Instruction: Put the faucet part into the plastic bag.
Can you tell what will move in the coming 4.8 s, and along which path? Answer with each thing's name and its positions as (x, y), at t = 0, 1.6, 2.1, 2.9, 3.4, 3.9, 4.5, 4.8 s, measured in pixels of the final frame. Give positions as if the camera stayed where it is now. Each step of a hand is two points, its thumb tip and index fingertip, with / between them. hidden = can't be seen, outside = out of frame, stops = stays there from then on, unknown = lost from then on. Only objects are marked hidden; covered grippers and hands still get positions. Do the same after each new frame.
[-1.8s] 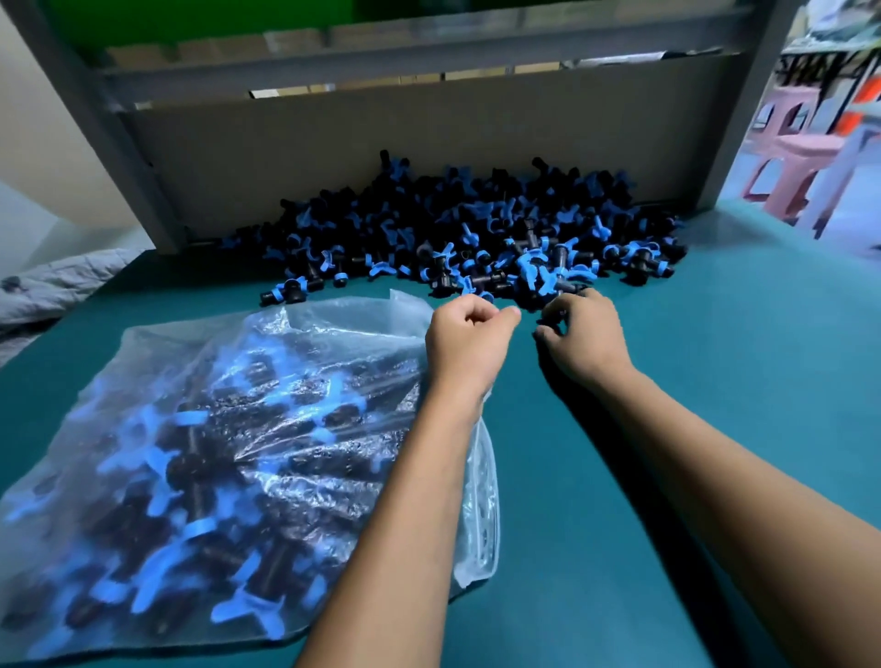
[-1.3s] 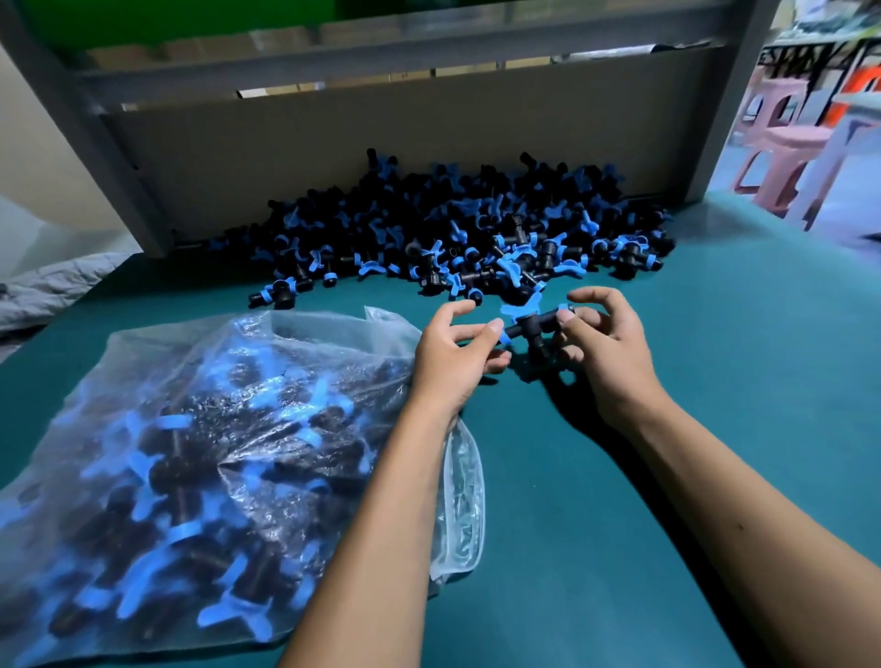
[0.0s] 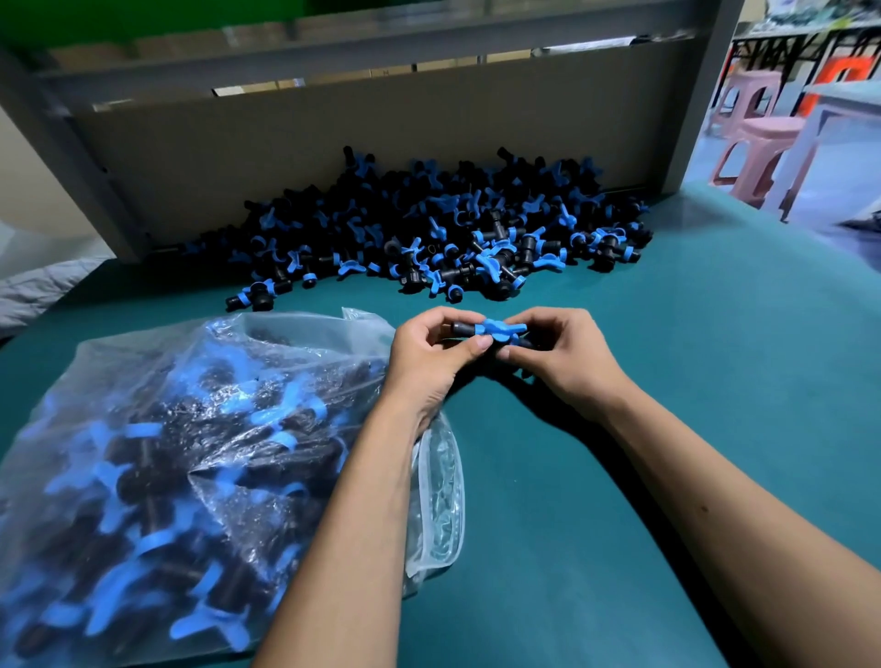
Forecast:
translucent plastic bag of faucet parts: (220, 489) (224, 490) (211, 484) (170, 483) (209, 488) stops
black faucet valve with blue handle: (493, 333) (516, 289) (464, 320) (191, 410) hidden hidden hidden hidden
black faucet valve with blue handle: hidden hidden hidden hidden hidden (523, 304) (508, 327) (497, 324)
left hand: (489, 343)/(487, 325) (424, 365)/(435, 330) (419, 291)/(421, 285) (459, 255)/(460, 250) (448, 324)/(456, 323) (447, 343)/(458, 338) (482, 343)/(474, 329) (474, 319)/(474, 320)
right hand: (498, 354)/(498, 337) (529, 309)/(508, 311) (483, 341)/(485, 330) unknown

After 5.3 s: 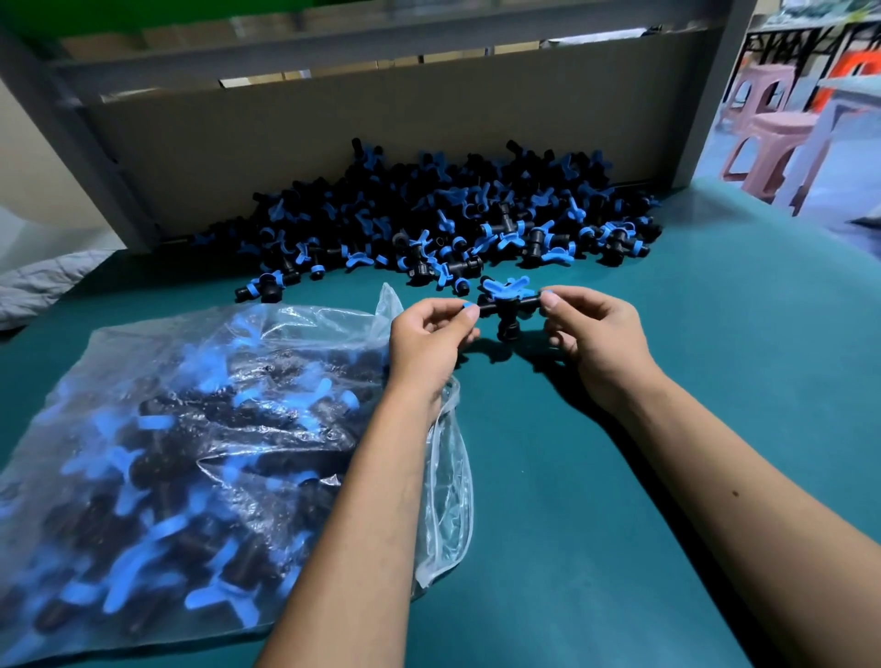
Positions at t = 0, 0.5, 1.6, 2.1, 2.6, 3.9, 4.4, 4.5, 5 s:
translucent plastic bag of faucet parts: (223, 475) (223, 475) (223, 475) (223, 475) (223, 475) (228, 475) (191, 465) (185, 465) (215, 473)
black faucet valve with blue handle: (507, 306) (503, 323) (495, 337) (494, 337) (486, 335) (503, 300) (382, 360) (356, 372) (215, 442)
left hand: (472, 315)/(470, 312) (503, 338)/(491, 324) (498, 306)/(492, 317) (498, 300)/(486, 322) (478, 295)/(469, 323) (448, 344)/(457, 346) (482, 228)/(481, 246) (474, 232)/(478, 243) (473, 285)/(478, 310)
right hand: (541, 296)/(538, 298) (517, 320)/(517, 312) (496, 335)/(521, 361) (496, 335)/(511, 358) (495, 331)/(502, 337) (520, 315)/(522, 316) unknown

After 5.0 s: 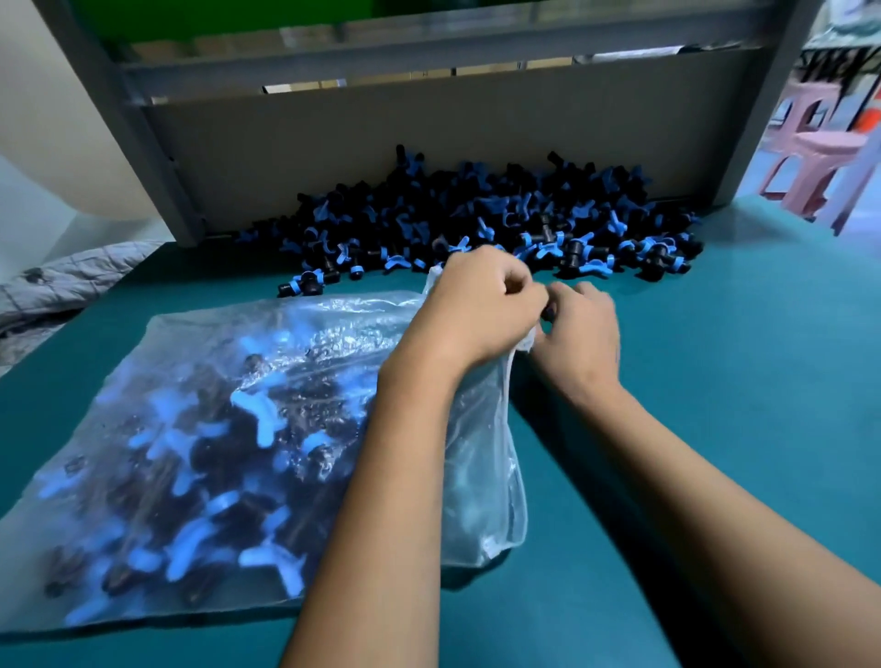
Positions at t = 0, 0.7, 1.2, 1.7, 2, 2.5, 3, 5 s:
black faucet valve with blue handle: (552, 309) (541, 321) (553, 326) (548, 334) (546, 321) (543, 312) (585, 282) (283, 453)
left hand: (523, 292)/(526, 317) (526, 316)/(514, 325) (532, 347)/(525, 329) (538, 344)/(535, 325) (517, 332)/(512, 321) (529, 310)/(517, 319) (542, 309)/(519, 389) (490, 278)/(492, 262)
right hand: (532, 318)/(538, 324) (573, 336)/(580, 319) (572, 324)/(573, 319) (558, 345)/(562, 331) (578, 320)/(582, 310) (540, 350)/(564, 328) (607, 304)/(585, 309) (483, 305)/(474, 302)

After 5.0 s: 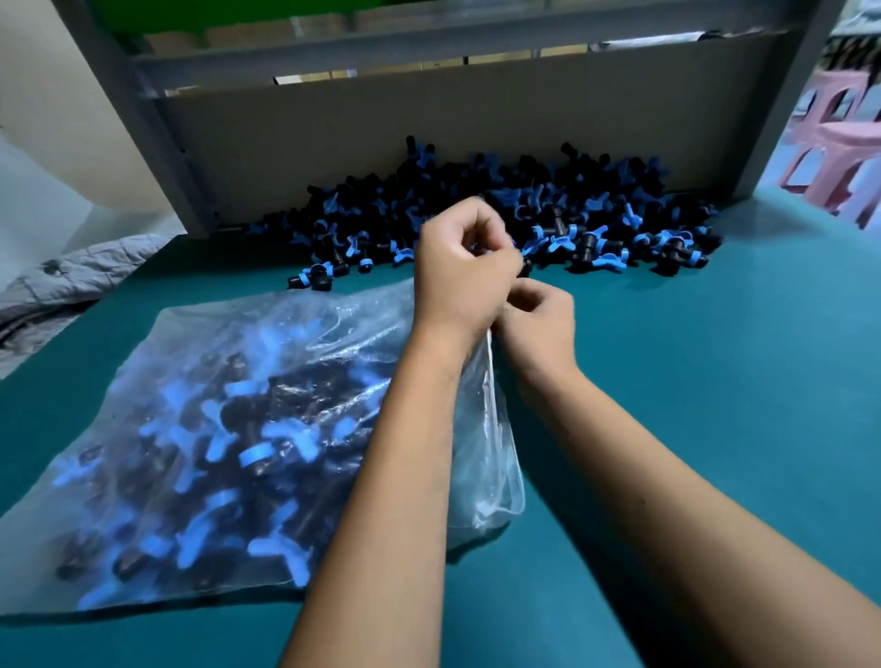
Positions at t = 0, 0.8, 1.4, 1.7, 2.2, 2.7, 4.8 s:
black faucet valve with blue handle: hidden (519, 304) (542, 320) (546, 308) (540, 322) (534, 300) (321, 449)
left hand: (500, 272)/(502, 255) (496, 316)/(498, 303) (536, 334)/(525, 320) (516, 318)/(511, 307) (535, 340)/(527, 326) (516, 301)/(512, 316) (492, 219)/(499, 213)
right hand: (493, 299)/(484, 296) (546, 309)/(542, 303) (560, 314)/(558, 320) (589, 300)/(582, 308) (559, 323)/(558, 320) (535, 333)/(564, 317) (450, 322)/(465, 338)

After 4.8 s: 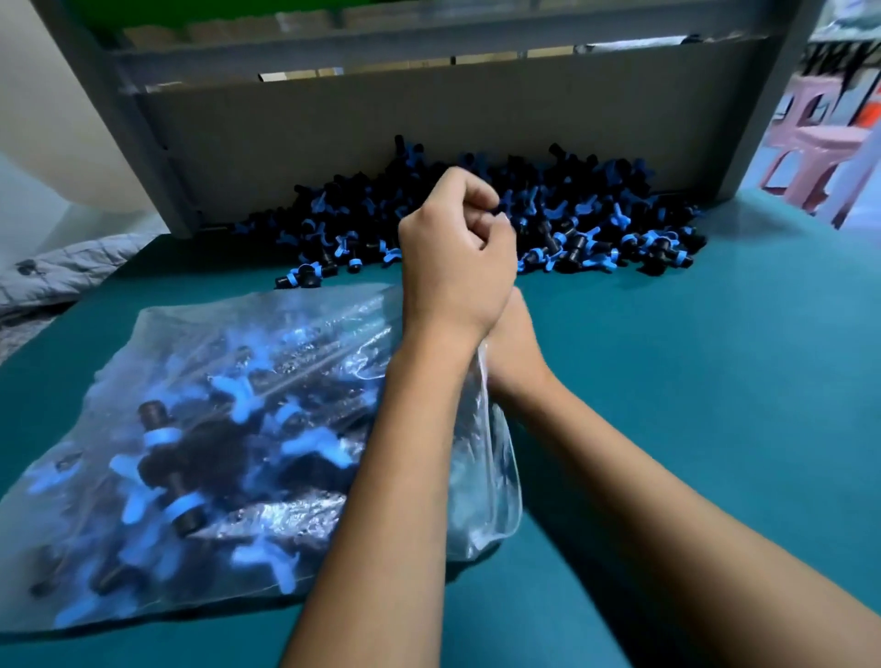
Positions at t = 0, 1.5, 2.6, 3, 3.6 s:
black faucet valve with blue handle: hidden (537, 313) (540, 305) (530, 315) (540, 295)
left hand: (483, 219)/(491, 212) (518, 309)/(503, 327) (517, 320)/(507, 306) (528, 329)/(517, 315) (539, 301)/(517, 307)
right hand: (441, 323)/(457, 338) (535, 340)/(535, 276) (580, 302)/(582, 298) (553, 318)/(561, 310) (536, 326)/(564, 313)

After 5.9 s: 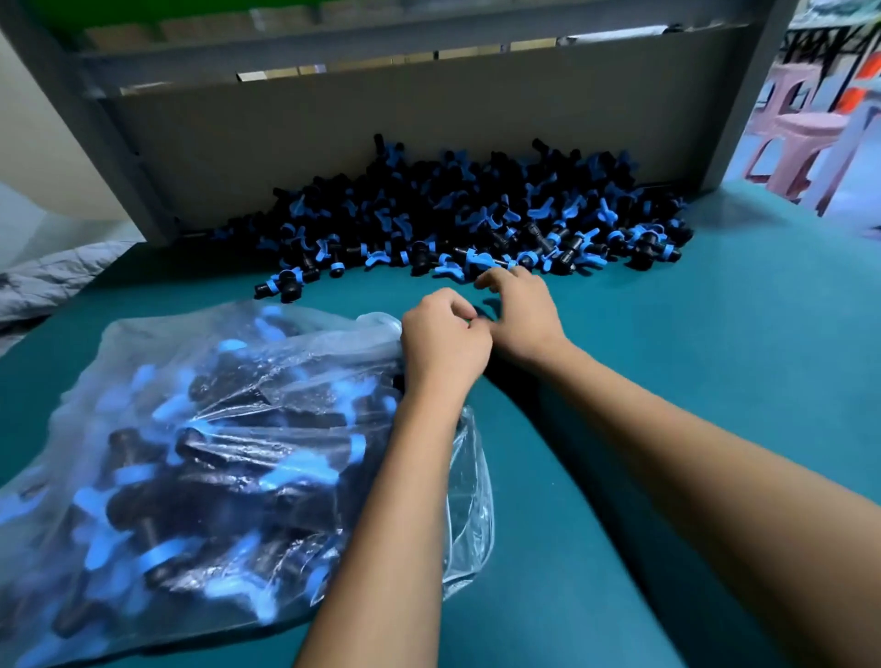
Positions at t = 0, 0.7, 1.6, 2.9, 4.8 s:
translucent plastic bag of faucet parts: (241, 471) (241, 471) (241, 471) (241, 471) (220, 479)
black faucet valve with blue handle: hidden (519, 295) (520, 319) (513, 295) (254, 406)
left hand: (468, 323)/(478, 319) (458, 325)/(468, 325) (515, 335)/(504, 314) (495, 299)/(478, 307) (476, 219)/(483, 218)
right hand: (476, 308)/(478, 281) (514, 299)/(529, 303) (533, 316)/(537, 320) (512, 325)/(539, 320) (405, 338)/(401, 320)

